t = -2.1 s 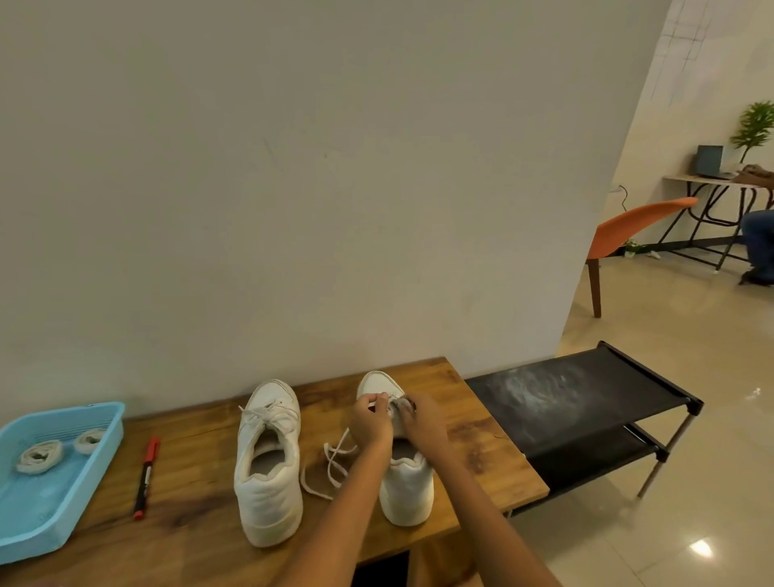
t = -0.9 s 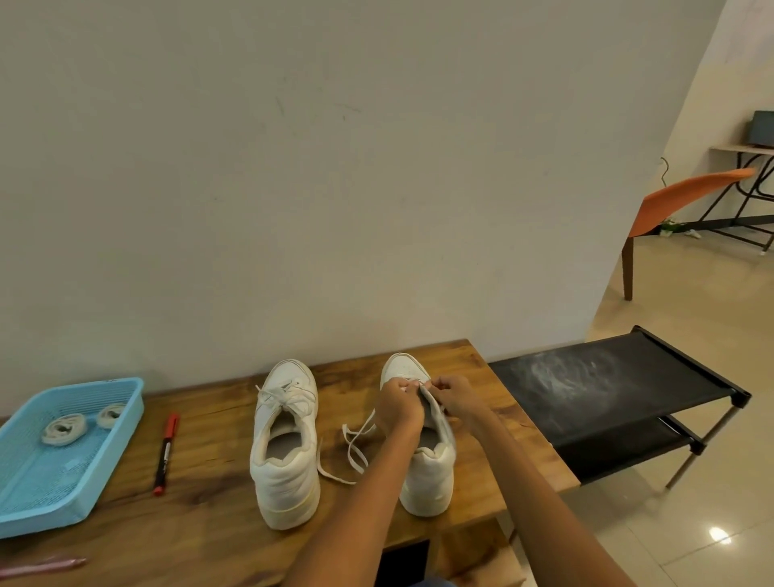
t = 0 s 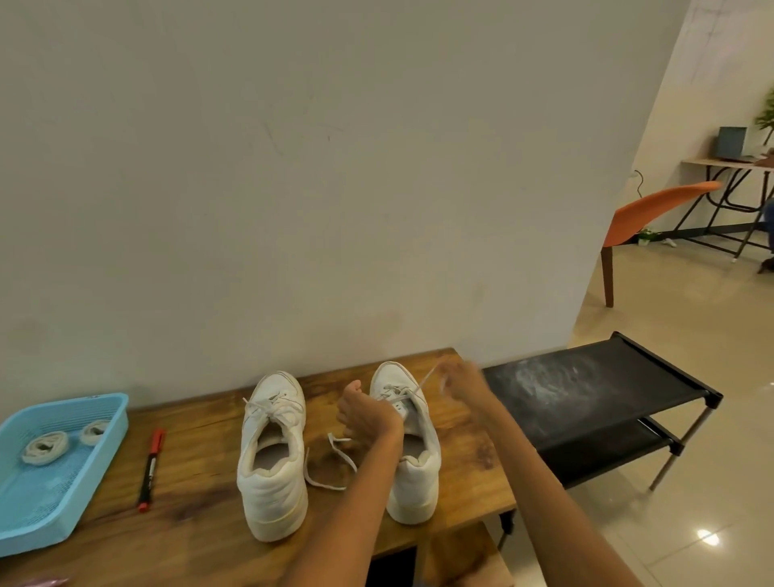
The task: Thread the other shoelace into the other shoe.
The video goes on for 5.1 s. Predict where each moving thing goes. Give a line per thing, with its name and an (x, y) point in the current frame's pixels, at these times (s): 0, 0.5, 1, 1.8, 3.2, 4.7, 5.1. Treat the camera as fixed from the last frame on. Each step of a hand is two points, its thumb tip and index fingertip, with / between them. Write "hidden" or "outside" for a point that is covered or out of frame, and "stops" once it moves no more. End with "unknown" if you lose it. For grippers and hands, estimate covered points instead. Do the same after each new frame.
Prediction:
white shoelace: (404, 398) (400, 399) (393, 399) (393, 398) (394, 397) (381, 397) (390, 401)
left hand: (369, 399)/(353, 383) (381, 392)/(380, 398) (373, 402)/(372, 417) (389, 400)/(390, 423) (387, 396)/(391, 407) (344, 369)/(364, 373) (366, 412)/(370, 434)
right hand: (445, 367)/(437, 376) (417, 394)/(417, 396) (432, 415)/(434, 427) (415, 396)/(409, 413) (405, 397)/(399, 387) (409, 398)/(427, 379) (418, 402)/(419, 394)

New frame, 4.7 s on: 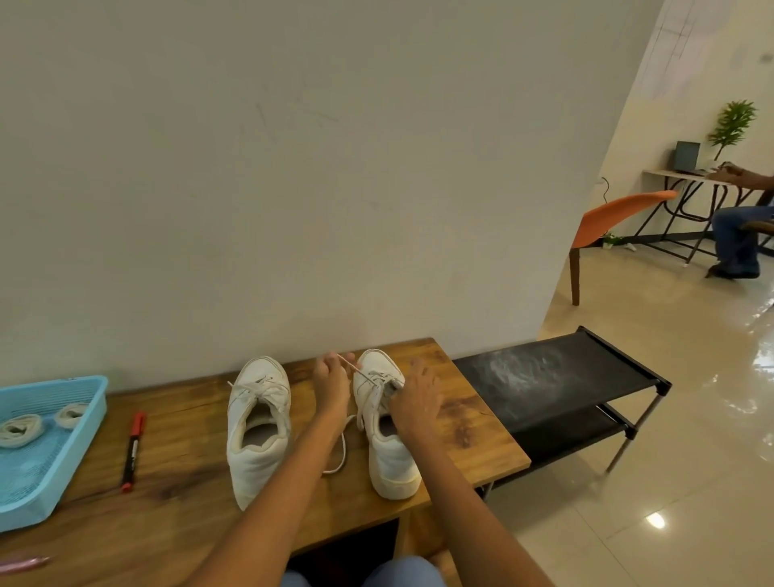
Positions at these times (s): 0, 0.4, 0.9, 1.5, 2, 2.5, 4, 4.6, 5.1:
white shoelace: (366, 379) (374, 384) (372, 385) (354, 419) (352, 399) (349, 390) (342, 424) stops
left hand: (331, 353)/(349, 356) (351, 395)/(354, 416) (358, 395)/(359, 406) (374, 388)/(369, 390) (339, 362)/(339, 356) (349, 342)/(351, 315) (384, 377)/(389, 376) (385, 375)/(390, 389) (381, 371)/(384, 372)
right hand: (392, 380)/(409, 363) (401, 384)/(402, 377) (395, 383)/(401, 378) (395, 385)/(400, 377) (395, 384)/(401, 377) (336, 346)/(347, 336) (405, 380)/(405, 394) (405, 381)/(402, 396) (409, 381)/(406, 388)

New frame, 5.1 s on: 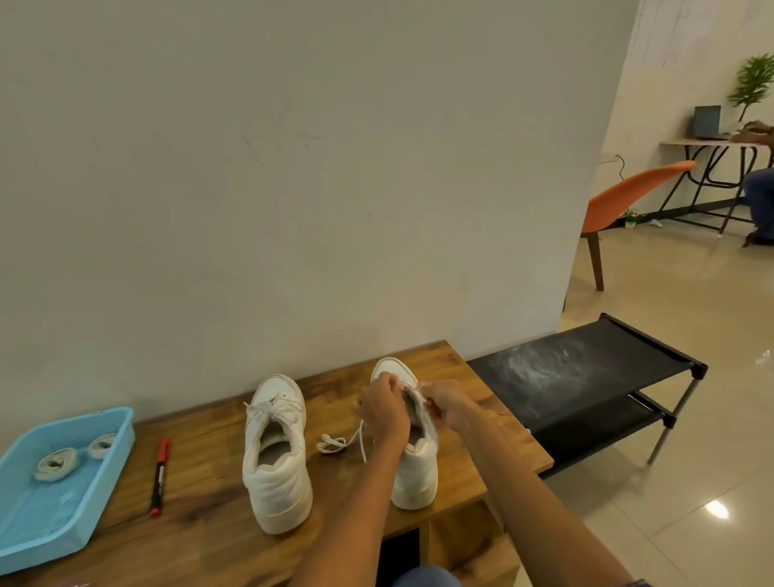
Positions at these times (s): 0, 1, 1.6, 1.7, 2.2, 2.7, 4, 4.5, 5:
white shoelace: (357, 433) (401, 392) (397, 390) (396, 391) (412, 399) (396, 394) (388, 394) (388, 394) (389, 401)
left hand: (390, 380)/(393, 380) (375, 395)/(370, 380) (382, 390)/(384, 407) (374, 391)/(371, 404) (384, 377)/(383, 380) (390, 397)/(390, 414) (383, 384)/(385, 390) (382, 396)/(388, 403) (383, 394)/(384, 399)
right hand: (418, 387)/(416, 395) (415, 394)/(419, 401) (418, 387)/(417, 390) (426, 390)/(423, 398) (444, 383)/(441, 348) (415, 381)/(417, 370) (398, 385)/(397, 385) (400, 393)/(396, 392) (397, 391)/(393, 387)

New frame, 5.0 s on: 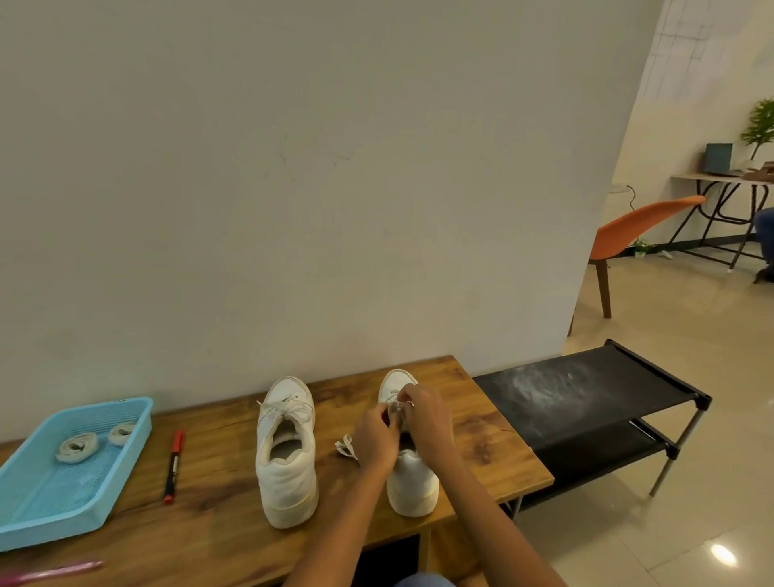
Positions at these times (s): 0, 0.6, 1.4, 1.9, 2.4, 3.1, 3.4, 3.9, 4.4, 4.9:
white shoelace: (397, 408) (394, 403) (390, 399) (391, 400) (388, 398) (391, 402) (390, 402) (373, 413) (379, 417) (389, 401)
left hand: (391, 400)/(392, 406) (390, 403)/(390, 411) (354, 384)/(362, 385) (355, 378)/(371, 388) (363, 387)/(376, 391) (381, 404)/(371, 435) (384, 402)/(381, 403) (359, 358)/(365, 357) (384, 376)/(386, 357) (389, 376)/(401, 360)
right hand: (405, 398)/(401, 395) (403, 404)/(394, 403) (412, 408)/(425, 413) (414, 409)/(424, 417) (414, 409)/(424, 417) (417, 413)/(424, 419) (416, 413)/(422, 419) (405, 415)/(416, 413) (387, 397)/(382, 376) (386, 374)/(397, 370)

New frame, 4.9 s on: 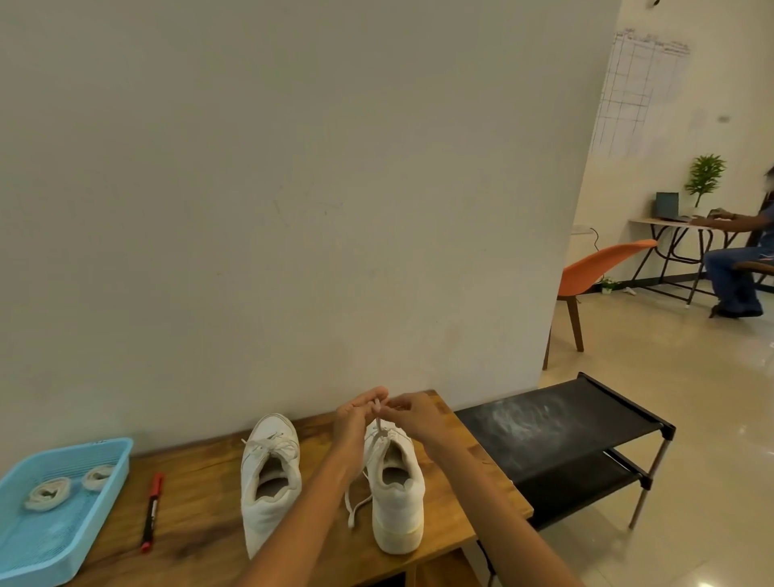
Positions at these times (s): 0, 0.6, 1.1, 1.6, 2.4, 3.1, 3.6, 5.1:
white shoelace: (375, 436) (367, 451) (377, 452) (373, 447) (386, 428) (381, 440) (386, 429) (428, 423)
left hand: (375, 410)/(387, 395) (367, 415)/(378, 421) (373, 412)/(382, 422) (356, 416)/(352, 435) (385, 421)/(389, 420) (385, 431)/(388, 429) (384, 433)/(391, 446) (371, 444)/(361, 429)
right hand: (373, 408)/(382, 405) (392, 417)/(391, 410) (403, 441)/(396, 424) (402, 415)/(402, 419) (400, 441)/(405, 456) (406, 438)/(404, 450) (402, 440)/(398, 454) (504, 379)/(491, 389)

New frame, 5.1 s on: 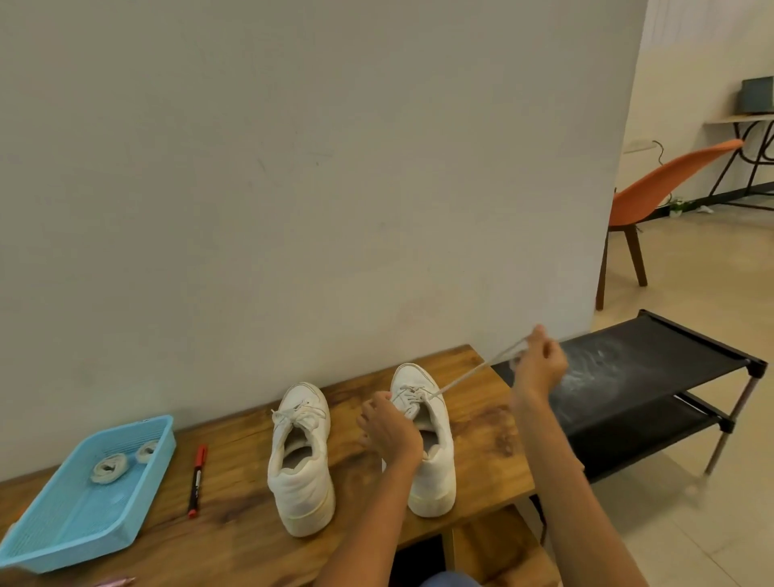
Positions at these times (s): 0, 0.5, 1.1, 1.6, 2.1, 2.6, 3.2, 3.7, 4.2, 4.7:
white shoelace: (453, 384) (425, 401) (418, 398) (399, 407) (394, 416) (396, 405) (385, 414) (382, 407) (393, 414) (386, 437)
left hand: (396, 408)/(386, 393) (399, 399)/(396, 413) (400, 385)/(394, 391) (396, 410)/(398, 411) (394, 410)/(399, 414) (394, 405)/(403, 416) (336, 388)/(351, 387) (330, 392)/(330, 381) (383, 421)/(374, 441) (375, 399)/(380, 406)
right hand: (538, 328)/(524, 341) (432, 394)/(440, 405) (458, 393)/(453, 362) (416, 388)/(418, 380) (406, 411)/(406, 413) (408, 402)/(407, 397) (418, 397)/(412, 369) (419, 402)/(427, 370) (424, 405)/(427, 382) (424, 400)/(419, 378)

